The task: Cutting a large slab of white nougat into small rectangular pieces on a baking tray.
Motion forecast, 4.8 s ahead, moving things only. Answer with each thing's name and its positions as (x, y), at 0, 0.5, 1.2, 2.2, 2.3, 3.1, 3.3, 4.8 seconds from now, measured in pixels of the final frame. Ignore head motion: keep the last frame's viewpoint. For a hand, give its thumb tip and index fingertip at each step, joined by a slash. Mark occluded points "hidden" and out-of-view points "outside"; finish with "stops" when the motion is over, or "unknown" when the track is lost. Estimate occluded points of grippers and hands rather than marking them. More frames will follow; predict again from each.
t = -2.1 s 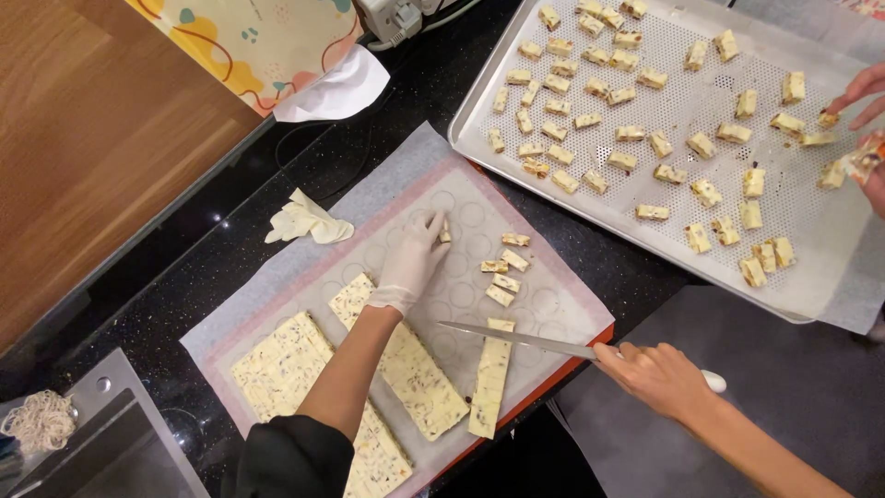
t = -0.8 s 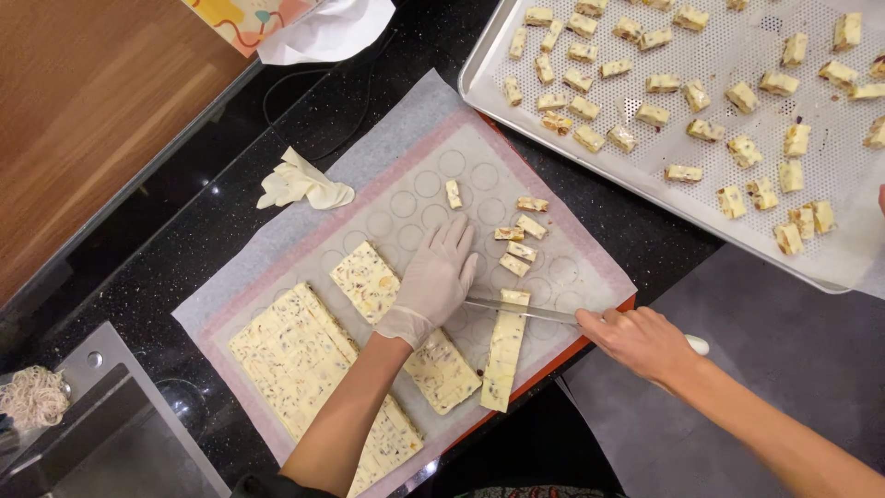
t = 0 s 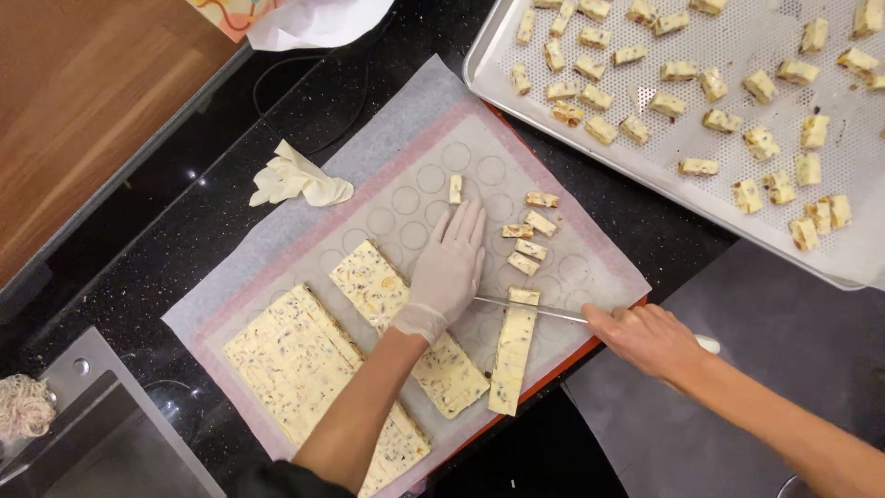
long knife with white handle: (574, 318) (594, 310) (578, 281) (581, 285) (583, 285) (633, 298) (641, 319) (593, 308)
narrow nougat strip: (513, 354) (529, 344) (533, 327) (532, 343) stops
small nougat piece: (524, 296) (541, 295) (529, 275) hidden hidden (435, 216) (434, 224) (434, 224)
small nougat piece: (523, 263) (523, 263) (523, 263) (523, 263) (523, 263) (523, 263) (513, 262) (476, 209)
left hand: (481, 253)/(485, 210) (551, 355)/(515, 308) (559, 324)/(514, 298) (523, 246)/(491, 223) (519, 244)/(493, 220) (478, 246)/(468, 230) (500, 273)/(503, 240) (491, 276)/(491, 258)
right hand: (607, 327)/(590, 311) (615, 317)/(624, 313) (610, 289)/(618, 281) (615, 286)/(610, 282) (620, 286)/(612, 283) (664, 310)/(675, 308) (670, 332)/(689, 324) (625, 311)/(617, 301)

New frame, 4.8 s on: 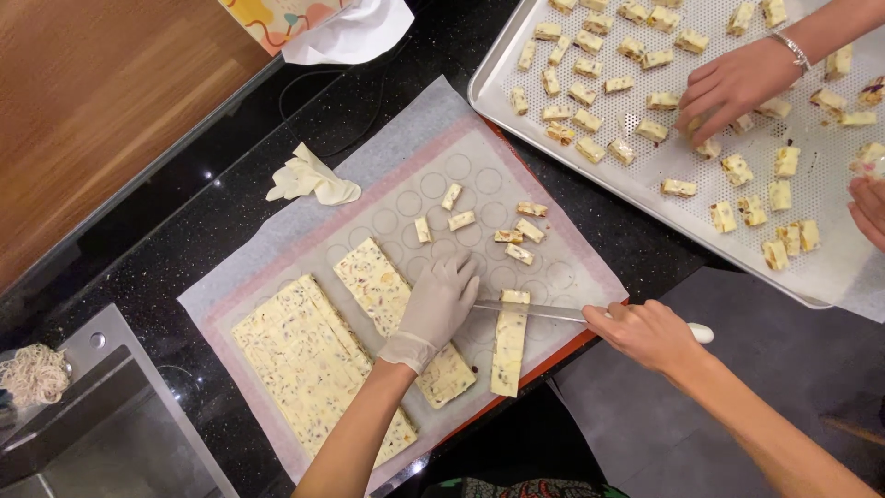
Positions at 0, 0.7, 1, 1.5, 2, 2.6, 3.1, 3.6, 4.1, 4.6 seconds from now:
long knife with white handle: (573, 315) (573, 316) (572, 315) (575, 314) (572, 310) (576, 290) (561, 293) (567, 281) (568, 281) (588, 291)
narrow nougat strip: (509, 344) (509, 344) (509, 344) (509, 344) (509, 344) (518, 345) (523, 336) (533, 343) stops
small nougat piece: hidden hidden hidden hidden (517, 295) (522, 275) (487, 237) stops
left hand: (478, 281)/(479, 265) (476, 280)/(478, 266) (492, 263)/(496, 245) (478, 266)/(492, 234) (477, 268)/(495, 229) (535, 358)/(490, 322) (544, 344)/(498, 324) (528, 267)/(520, 271) (520, 259)/(516, 264) (500, 241)/(486, 236)
right hand: (601, 320)/(594, 310) (600, 318)/(596, 314) (591, 318)/(598, 318) (594, 317)/(593, 307) (595, 311)/(597, 308) (583, 299)/(606, 291) (577, 301)/(590, 298) (589, 285)/(592, 277) (591, 283)/(594, 281) (598, 292)/(609, 289)

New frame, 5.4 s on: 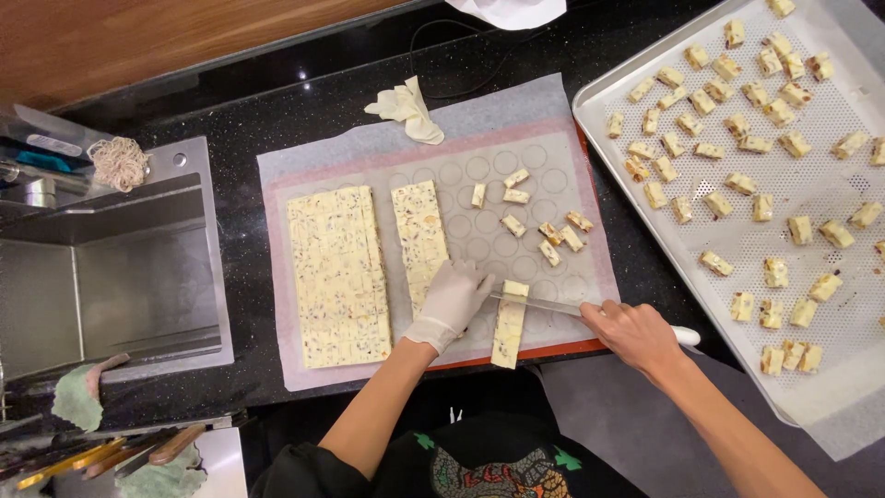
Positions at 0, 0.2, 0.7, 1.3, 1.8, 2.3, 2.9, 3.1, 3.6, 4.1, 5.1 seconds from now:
long knife with white handle: (570, 310) (571, 310) (574, 306) (574, 309) (574, 309) (565, 308) (580, 310) (573, 303) (585, 304) (558, 325) (577, 349)
small nougat piece: hidden hidden hidden (516, 289) (516, 289) (516, 289) (529, 284) (522, 277) (543, 263) (479, 163) (479, 163)
left hand: (490, 278)/(479, 283) (492, 278)/(478, 283) (504, 250)/(507, 228) (494, 252)/(507, 210) (503, 258)/(486, 222) (522, 339)/(482, 299) (513, 334)/(497, 317) (512, 326)/(489, 310) (515, 329)/(484, 308) (500, 314)/(481, 312) (478, 186)/(467, 184)
right hand: (598, 314)/(601, 316) (595, 312)/(601, 316) (588, 310)/(597, 311) (597, 312)/(592, 308) (589, 314)/(582, 301) (580, 316)/(589, 308) (592, 319)/(609, 313) (582, 313)/(599, 305) (591, 315)/(613, 314) (561, 340)/(579, 345) (579, 367)/(596, 370)

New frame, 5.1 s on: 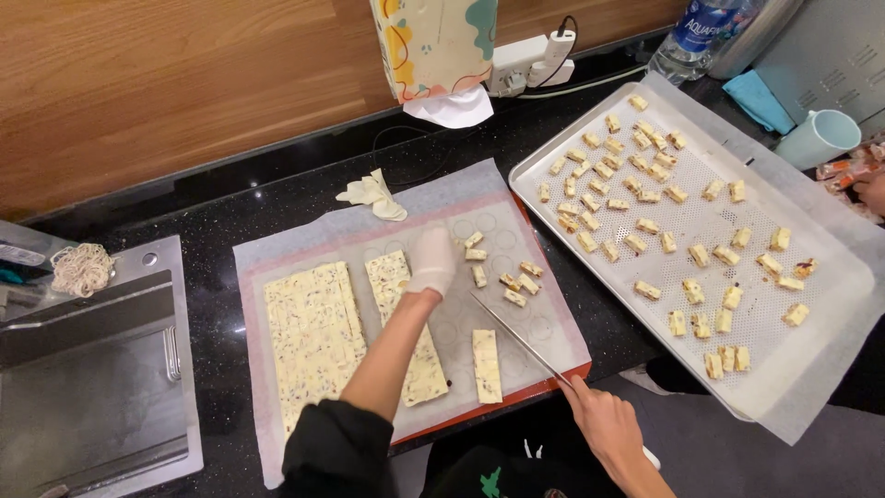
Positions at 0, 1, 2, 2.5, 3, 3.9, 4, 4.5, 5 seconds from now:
long knife with white handle: (560, 376) (565, 348) (553, 337) (554, 336) (555, 337) (554, 341) stops
narrow nougat strip: (487, 367) (490, 356) (510, 354) stops
left hand: (454, 245)/(444, 245) (504, 374)/(475, 345) (475, 304)/(473, 301) (482, 297)/(479, 296) (481, 298)/(473, 305) (492, 293)/(485, 298) (490, 295)/(482, 300) (496, 291)/(489, 293) (492, 304)/(485, 309)
right hand: (566, 391)/(580, 393) (579, 355)/(593, 363) (563, 340)/(573, 343) (563, 339)/(574, 343) (564, 339)/(573, 343) (560, 344)/(566, 346) (557, 340)/(565, 344) (553, 339)/(556, 341) (562, 345)/(557, 337)

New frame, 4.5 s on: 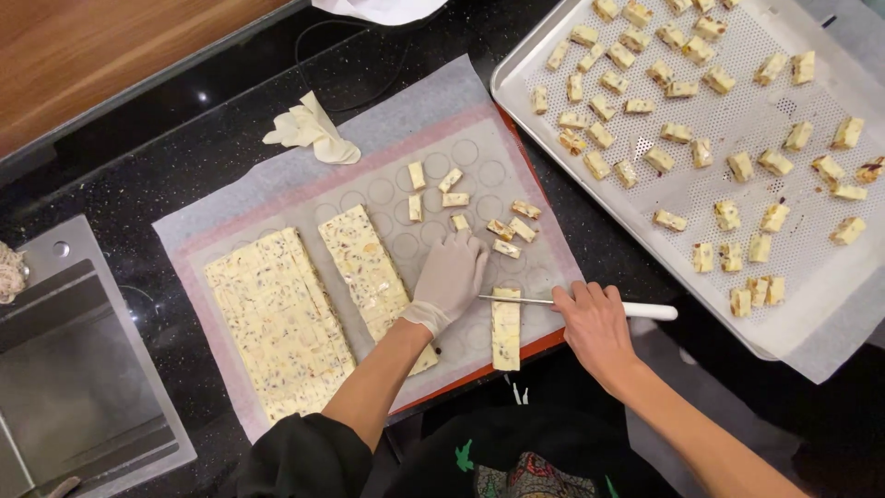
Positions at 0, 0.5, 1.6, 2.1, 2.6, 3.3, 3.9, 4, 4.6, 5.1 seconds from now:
long knife with white handle: (556, 302) (554, 307) (542, 301) (653, 307) (657, 283) (663, 244) (670, 293) (667, 296) (657, 311) (663, 315)
small nougat piece: (460, 224) (460, 224) (460, 224) (460, 224) (460, 224) (460, 224) (460, 224) (460, 224) (480, 196) (480, 193)
small nougat piece with brown bits: (501, 230) (501, 230) (501, 230) (501, 230) (501, 230) (501, 230) (508, 218) (509, 220) (472, 214) (445, 210)
left hand: (488, 256)/(480, 256) (485, 275)/(476, 279) (487, 261)/(480, 259) outside outside (545, 244)/(525, 201) (520, 222)/(502, 212) (518, 224)/(502, 218) (507, 212)/(500, 189) (511, 239)/(485, 211)
right hand: (559, 302)/(563, 305) (570, 310)/(565, 303) (566, 305)/(567, 303) (642, 308)/(652, 313) unknown

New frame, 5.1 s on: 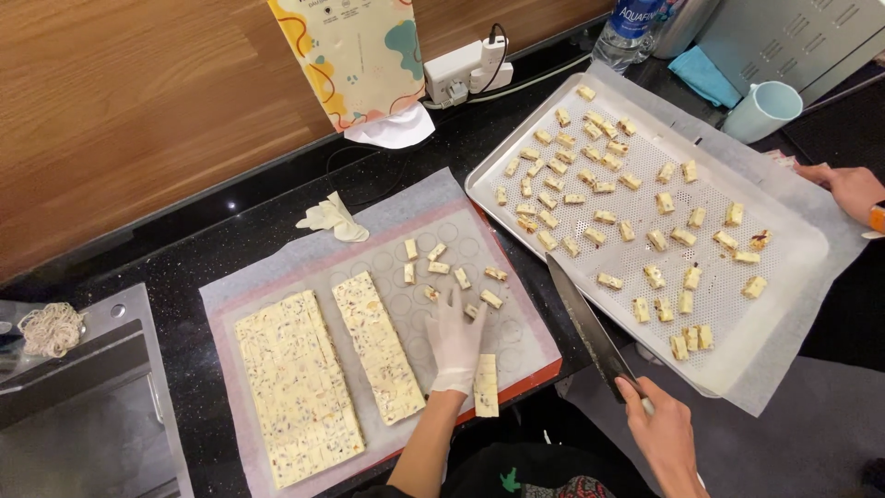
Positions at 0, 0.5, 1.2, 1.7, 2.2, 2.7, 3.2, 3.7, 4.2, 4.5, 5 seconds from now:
long knife with white handle: (617, 373) (640, 371) (724, 383) (677, 338) (693, 350) (596, 342) (594, 340) (575, 337) (576, 351) (609, 348) (629, 352)
small nougat piece: (462, 278) (462, 278) (462, 278) (462, 278) (462, 265) (463, 252) stops
small nougat piece: (472, 311) (540, 269) (607, 228) stops
small nougat piece with brown bits: (495, 274) (495, 274) (495, 274) (509, 264) (508, 261) (513, 261) (506, 265) (507, 263) hidden hidden hidden
small nougat piece: (491, 299) (501, 298) (510, 282) stops
left hand: (484, 309)/(462, 286) (506, 310)/(495, 281) (621, 274)/(612, 241) (513, 268)/(506, 258) (510, 267)/(501, 258) (514, 269)/(509, 251) (507, 274)/(501, 254) (510, 273)/(502, 250) (591, 213)/(592, 201) (650, 206)/(652, 194) (617, 216)/(613, 202)
right hand: (623, 386)/(628, 398) (645, 384)/(646, 396) (727, 394)/(727, 400) (685, 348)/(689, 354) (695, 361)/(699, 368) (603, 349)/(606, 355) (600, 346)/(605, 357) (580, 341)/(584, 348) (581, 357)/(586, 362) (635, 271)/(633, 268) (646, 282)/(642, 280)

